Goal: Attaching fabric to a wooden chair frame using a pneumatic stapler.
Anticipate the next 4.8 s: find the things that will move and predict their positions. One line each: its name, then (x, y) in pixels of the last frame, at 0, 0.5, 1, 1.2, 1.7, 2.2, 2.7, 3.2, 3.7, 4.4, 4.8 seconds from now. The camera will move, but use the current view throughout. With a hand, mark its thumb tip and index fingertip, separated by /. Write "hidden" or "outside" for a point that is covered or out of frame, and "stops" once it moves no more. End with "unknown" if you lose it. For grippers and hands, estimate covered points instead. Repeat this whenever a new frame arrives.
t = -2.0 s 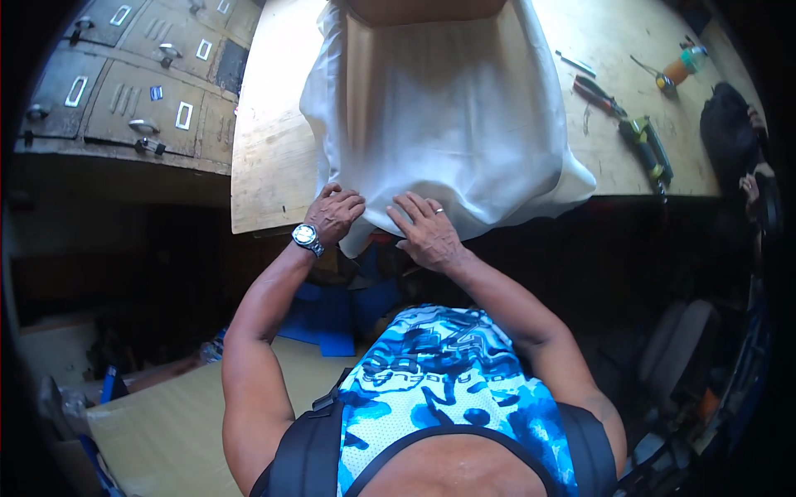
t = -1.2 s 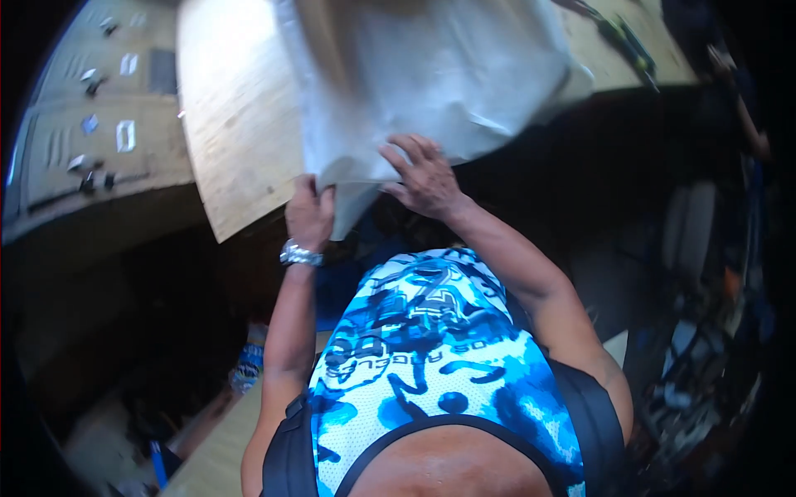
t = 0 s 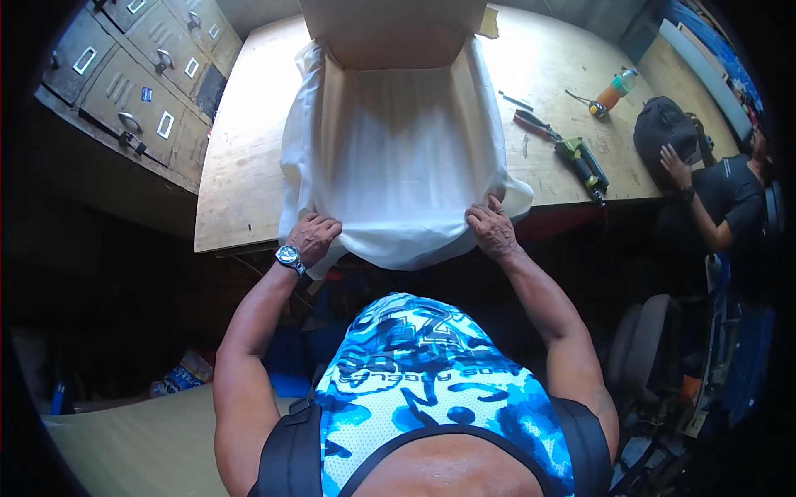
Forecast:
white upholstery fabric: (400, 162) (401, 163) (396, 170) (392, 169) (397, 164) (391, 165) (407, 164) (399, 173) (400, 170) (397, 179) (388, 184)
left hand: (331, 233)/(339, 227) (329, 235)/(341, 225) (367, 248)/(352, 240) (355, 226)/(343, 225) (436, 265)/(430, 246) (434, 177)/(436, 151) (478, 220)/(477, 191) (466, 220)/(469, 186) (451, 216)/(461, 188) (462, 220)/(472, 194) (466, 219)/(474, 192)
right hand: (476, 223)/(469, 220) (475, 224)/(470, 219) (479, 229)/(472, 223) (472, 233)/(467, 225) (462, 216)/(462, 238) (458, 210)/(461, 229) (485, 222)/(486, 243) (476, 226)/(475, 240) (488, 212)/(533, 201) (494, 203)/(490, 203) (476, 208)/(482, 206)

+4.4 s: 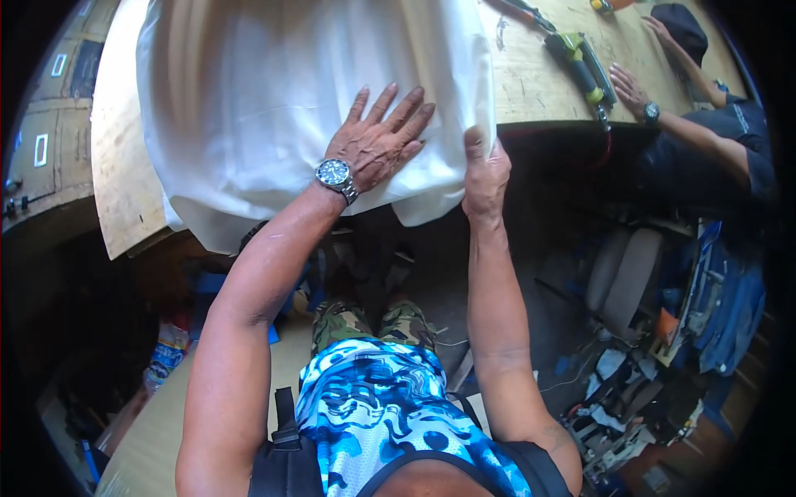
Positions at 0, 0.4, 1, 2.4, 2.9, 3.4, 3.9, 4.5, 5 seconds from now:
white upholstery fabric: (317, 99) (306, 105) (310, 113) (308, 104) (311, 112) (323, 114) (326, 105) (333, 87) (326, 69)
left hand: (417, 144)/(430, 107) (422, 143)/(433, 105) (412, 141)/(410, 95) (405, 180)/(420, 108) (413, 159)/(410, 111) (421, 159)/(429, 145) (446, 166)/(445, 154) (429, 157)/(453, 146) (456, 159)/(451, 140)
right hand: (465, 128)/(457, 120) (437, 130)/(444, 123) (436, 141)/(437, 137) (424, 146)/(423, 144) (422, 154)/(420, 150) (434, 158)/(430, 156) (443, 164)/(439, 163) (496, 141)/(492, 130) (570, 85)/(588, 67)

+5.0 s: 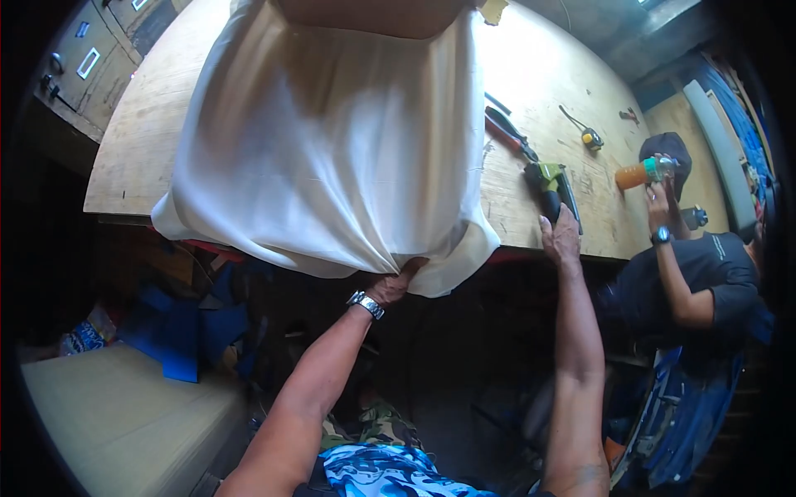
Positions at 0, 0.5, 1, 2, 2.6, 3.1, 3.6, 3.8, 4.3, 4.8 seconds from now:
white upholstery fabric: (333, 149) (342, 176) (343, 187) (332, 191) (333, 195) (333, 199) (338, 200) (334, 194) (338, 177) (366, 175)
yellow-green pneumatic stapler: (550, 189) (588, 238) (430, 353) (408, 309) (408, 308) (407, 306) (405, 332) (396, 367) (393, 422) (392, 438)
left hand: (419, 269)/(419, 250) (412, 262)/(422, 247) (402, 248)/(407, 238) (393, 239)/(396, 225) (393, 243)/(394, 230) (396, 243)/(396, 231) (406, 244)/(401, 231) (402, 249)/(394, 238) (219, 347)/(212, 330) (225, 255)/(227, 247)
right hand: (544, 218)/(564, 202) (566, 264)/(574, 262) (407, 351)/(430, 335) (406, 312)/(429, 291) (406, 311)/(428, 290) (405, 310)/(427, 288) (405, 329)/(424, 312) (395, 370)/(407, 354) (393, 436)/(402, 418) (386, 450)/(401, 431)

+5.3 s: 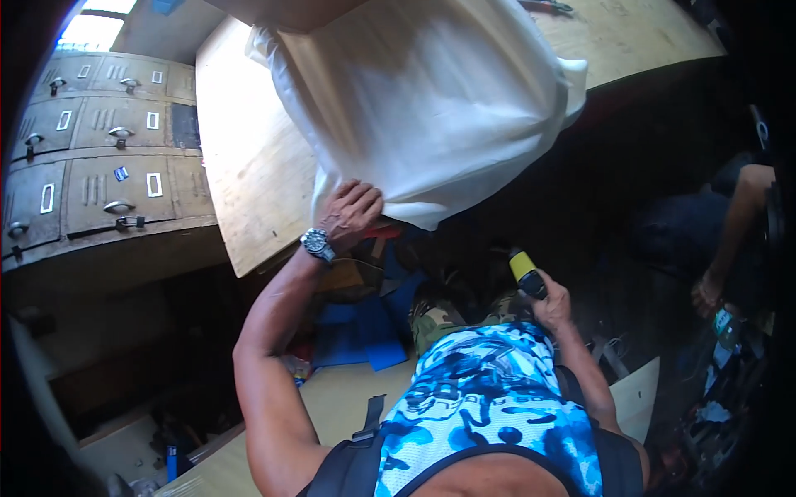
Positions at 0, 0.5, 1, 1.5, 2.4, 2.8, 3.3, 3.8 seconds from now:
white upholstery fabric: (420, 106) (455, 108) (454, 117) (453, 127) (458, 133) (471, 101) (415, 103) (390, 130)
yellow-green pneumatic stapler: (526, 272) (569, 266) (544, 265) (526, 249) (511, 262) (560, 288) (560, 279) (553, 277)
left hand: (375, 213)/(380, 200) (426, 223)/(441, 198) (428, 227)/(461, 212) (425, 231)/(459, 223) (440, 231)/(475, 227) (465, 268)/(479, 249) (449, 178)/(446, 173) (407, 185)/(411, 179)
right hand: (526, 296)/(533, 271) (549, 290)/(565, 277) (536, 284)/(553, 256) (506, 276)/(519, 252) (480, 277)/(490, 254) (536, 304)/(548, 286) (545, 297)/(556, 288) (539, 299)/(547, 284)

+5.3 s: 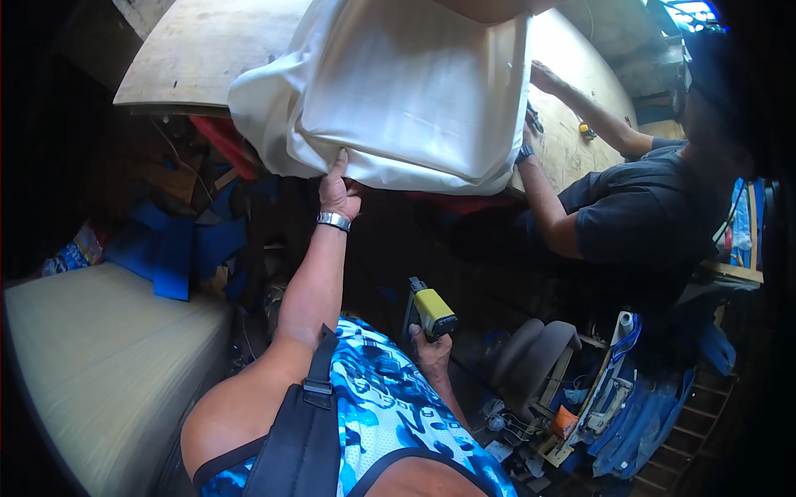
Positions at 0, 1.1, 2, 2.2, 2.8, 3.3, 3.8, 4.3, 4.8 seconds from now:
white upholstery fabric: (404, 97) (400, 117) (410, 112) (410, 117) (421, 142) (415, 151) (395, 135) (396, 127) (412, 88)
yellow-green pneumatic stapler: (432, 309) (426, 308) (424, 304) (421, 303) (433, 317) (426, 320) (427, 326) (413, 336) (417, 327)
left hand: (335, 151)/(340, 148) (297, 172)/(318, 156) (380, 157)/(378, 158) (384, 173)/(376, 165) (355, 163)/(377, 161) (298, 166)/(308, 154) (366, 239)/(366, 231) (372, 157)/(373, 149) (406, 159)/(403, 174)
right hand: (412, 326)/(419, 317) (409, 325)/(415, 316) (407, 321)/(413, 310) (405, 319)/(412, 306) (411, 330)/(419, 321) (405, 335)/(413, 325) (406, 340)/(414, 332) (395, 348)/(403, 343) (399, 342)/(407, 338)

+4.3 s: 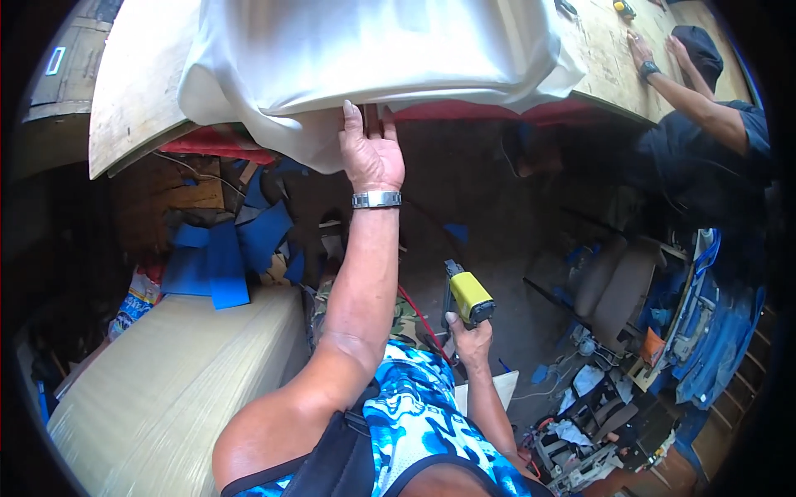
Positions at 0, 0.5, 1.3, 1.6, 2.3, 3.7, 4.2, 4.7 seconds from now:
white upholstery fabric: (379, 60) (378, 10) (371, 55) (367, 55) (351, 58) (364, 49) (372, 68) (396, 75)
yellow-green pneumatic stapler: (469, 296) (472, 285) (463, 215) (434, 174) (426, 170) (436, 244) stops
left hand: (347, 111)/(353, 99) (394, 96)/(400, 113) (389, 125)/(393, 115) (384, 116)/(387, 104) (385, 108)/(390, 100) (285, 155)/(252, 138) (271, 139)/(288, 117) (340, 115)/(347, 107)
right hand: (449, 315)/(461, 304) (454, 307)/(465, 297) (431, 234)/(447, 217) (412, 183)/(431, 160) (402, 168)/(429, 147) (414, 258)/(427, 247) (400, 256)/(412, 241) (397, 249)/(403, 239)

